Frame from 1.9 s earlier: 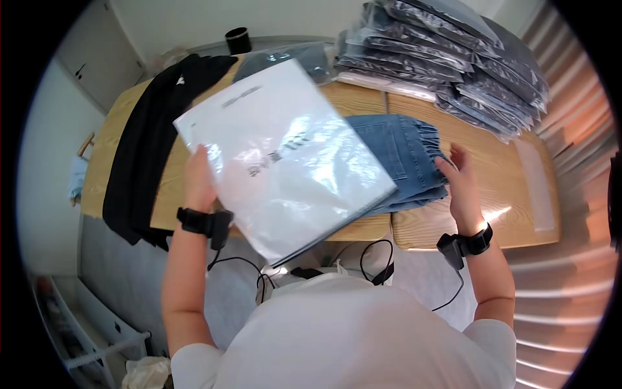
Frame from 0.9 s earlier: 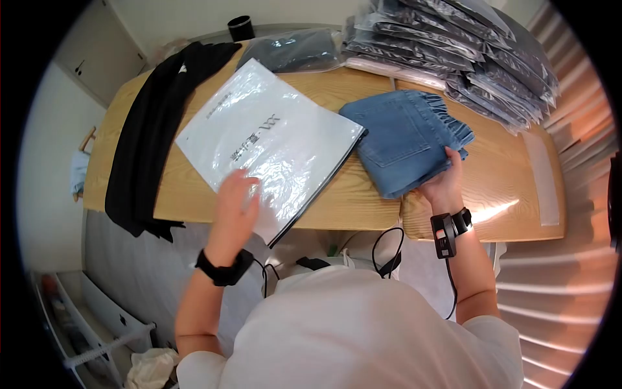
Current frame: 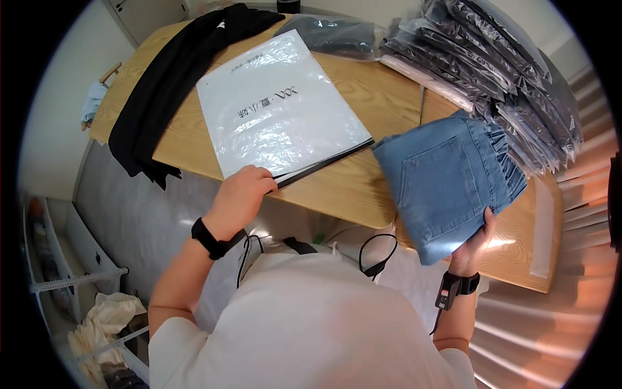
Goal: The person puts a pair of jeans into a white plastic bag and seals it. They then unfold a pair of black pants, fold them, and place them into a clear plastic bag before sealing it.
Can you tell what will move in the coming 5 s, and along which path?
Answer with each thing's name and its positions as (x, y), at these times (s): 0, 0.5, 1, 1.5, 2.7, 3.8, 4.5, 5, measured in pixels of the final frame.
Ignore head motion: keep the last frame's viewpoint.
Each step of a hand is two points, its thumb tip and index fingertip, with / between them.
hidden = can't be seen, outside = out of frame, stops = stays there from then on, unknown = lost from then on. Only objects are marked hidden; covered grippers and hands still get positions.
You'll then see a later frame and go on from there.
folded blue jeans: (449, 183) (341, 208) (329, 211) (328, 199) (324, 198) (318, 139) (310, 110) (297, 125)
white plastic zip bag: (280, 112) (276, 97) (283, 89) (277, 87) (288, 95) (311, 64) (293, 64) (276, 80)
left hand: (259, 188)/(272, 183) (263, 168)/(287, 125) (265, 168)/(286, 119) (262, 141)/(293, 113) (255, 156)/(277, 139) (265, 138)/(241, 108) (260, 153)/(265, 137) (244, 171)/(245, 147)
right hand: (488, 207)/(477, 189) (398, 205)/(377, 188) (379, 203)/(362, 191) (360, 181)/(364, 145) (354, 162)/(352, 155) (349, 169)/(357, 160) (348, 117)/(339, 106) (344, 125)/(335, 121)

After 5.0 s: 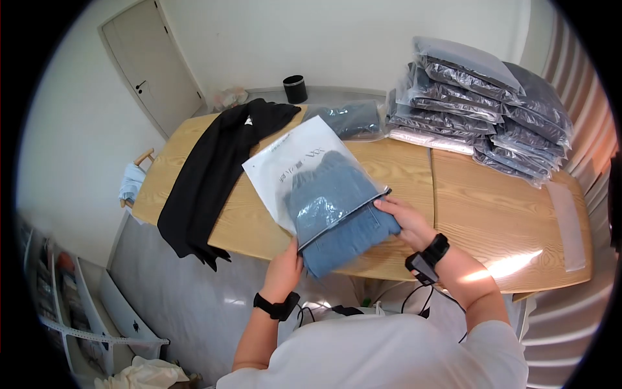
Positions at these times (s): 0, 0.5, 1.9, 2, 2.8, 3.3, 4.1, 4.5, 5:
folded blue jeans: (338, 212) (326, 205) (291, 195) (292, 198) (421, 213) (424, 211) (434, 225) (440, 218) (398, 210)
white plastic zip bag: (314, 177) (307, 178) (287, 193) (292, 195) (425, 228) (427, 227) (421, 229) (430, 212) (400, 211)
left hand: (300, 253)/(298, 234) (299, 254)/(296, 233) (301, 260)/(297, 259) (298, 263)/(293, 263) (406, 311)/(396, 306) (422, 160)/(412, 165) (405, 136)/(399, 138) (413, 195)/(388, 201) (361, 266)/(353, 268)
right hand: (373, 204)/(366, 202) (346, 231)/(338, 227) (310, 181)/(313, 185) (315, 193)/(316, 194) (434, 222)/(438, 215) (446, 200)/(444, 192) (448, 229)/(458, 219) (459, 222)/(456, 216) (411, 218)/(404, 217)

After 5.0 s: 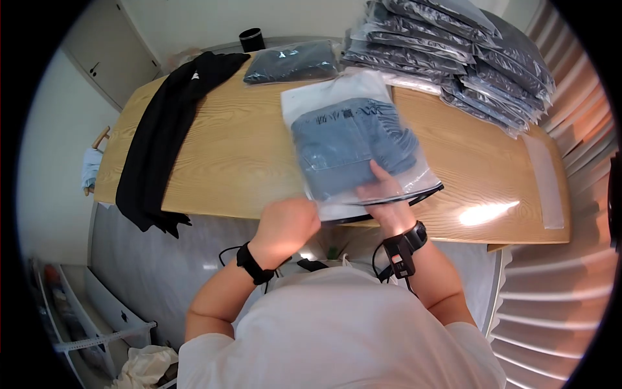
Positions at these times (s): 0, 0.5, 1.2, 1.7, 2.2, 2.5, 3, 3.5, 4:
folded blue jeans: (352, 146) (286, 119) (280, 121) (280, 125) (292, 130) (292, 129) (300, 129) (304, 145) (293, 135)
white plastic zip bag: (355, 148) (300, 147) (296, 150) (294, 162) (301, 167) (301, 166) (306, 167) (311, 180) (302, 87)
left hand: (314, 212)/(304, 215) (275, 238)/(268, 240) (263, 245)/(257, 243) (222, 193)/(228, 202) (249, 167)/(252, 172) (244, 149)/(254, 166) (253, 160)/(261, 162) (248, 199)/(266, 188) (199, 67)/(218, 63)
right hand: (369, 156)/(361, 155) (305, 129)/(300, 135) (301, 133)/(298, 133) (379, 155)/(370, 164) (377, 215)/(386, 223) (339, 135)/(330, 150) (347, 148)/(344, 155) (393, 187)/(369, 157) (402, 45)/(383, 56)

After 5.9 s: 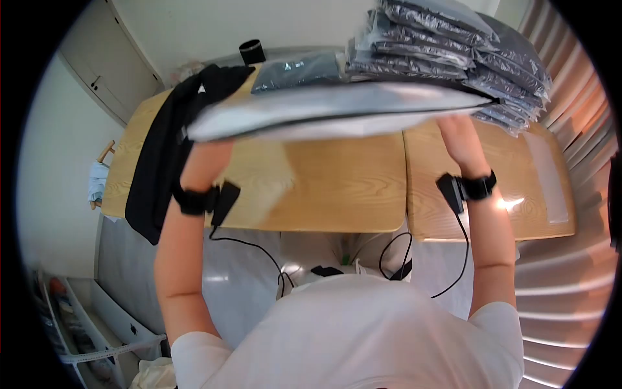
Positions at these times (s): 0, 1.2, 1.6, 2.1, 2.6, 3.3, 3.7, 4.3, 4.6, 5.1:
white plastic zip bag: (340, 112) (335, 184) (339, 189) (336, 182) (336, 182) (336, 182) (336, 178) (336, 179) (329, 140) (331, 126)
left hand: (228, 132)/(236, 112) (265, 202)/(268, 213) (266, 193)/(275, 210) (321, 198)/(319, 167) (335, 198)/(329, 163) (309, 215)/(304, 182) (280, 220)/(292, 197) (279, 221)/(285, 190) (257, 133)/(241, 104) (283, 138)/(280, 122)
right hand: (431, 107)/(425, 97) (408, 178)/(400, 189) (432, 180)/(426, 194) (339, 185)/(333, 162) (342, 185)/(336, 162) (375, 204)/(363, 175) (390, 214)/(388, 182) (394, 200)/(391, 180) (398, 147)/(401, 121) (370, 143)/(375, 128)

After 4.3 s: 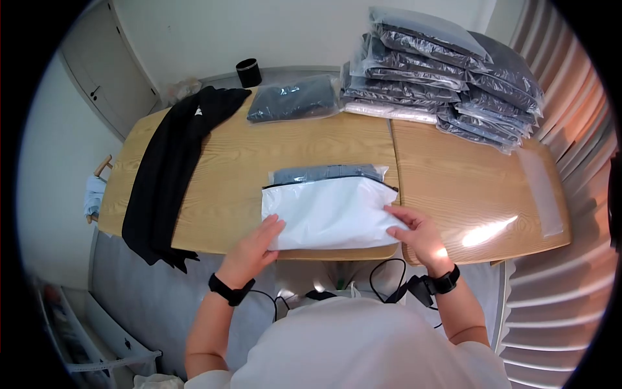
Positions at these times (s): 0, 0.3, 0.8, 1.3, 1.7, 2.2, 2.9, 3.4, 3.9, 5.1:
white plastic zip bag: (331, 209) (324, 173) (326, 156) (329, 189) (334, 186) (305, 171) (292, 89) stops
black pants with white logo: (167, 170) (167, 170) (167, 170) (167, 170) (167, 170) (167, 170) (167, 170) (168, 166) (186, 178) (264, 67)
left hand: (275, 250)/(281, 221) (254, 166)/(238, 136) (279, 168)/(276, 152) (284, 200)/(285, 196) (291, 190)/(291, 187) (257, 191)/(266, 186) (183, 192)/(184, 184) (178, 188)/(178, 186) (192, 228)/(187, 224) (209, 232)/(197, 212)
right hand: (388, 230)/(385, 209) (392, 180)/(394, 152) (364, 173)/(369, 158) (389, 163)/(398, 161) (360, 209)/(351, 214) (341, 155)/(334, 152) (308, 88)/(309, 91) (287, 141)/(287, 146) (240, 167)/(242, 177) unknown

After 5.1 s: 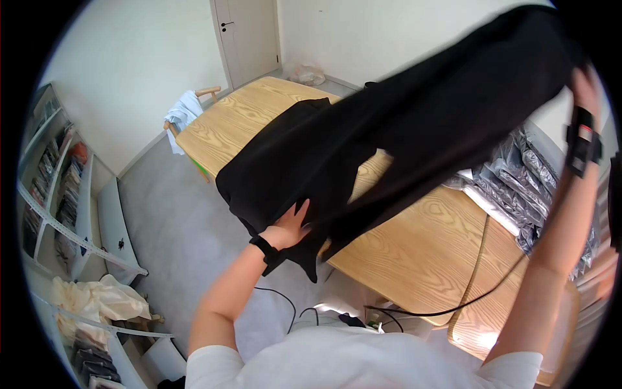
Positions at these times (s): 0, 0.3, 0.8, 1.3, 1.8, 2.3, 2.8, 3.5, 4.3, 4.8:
black pants with white logo: (437, 122) (487, 234) (452, 237) (467, 240) (481, 249) (485, 305) (485, 312) (510, 363) outside hidden
left hand: (309, 223)/(308, 199) (317, 211)/(319, 199) (321, 156)/(318, 144) (349, 119)/(351, 112) (398, 116)/(405, 112) outside outside (549, 325)/(548, 319) unknown

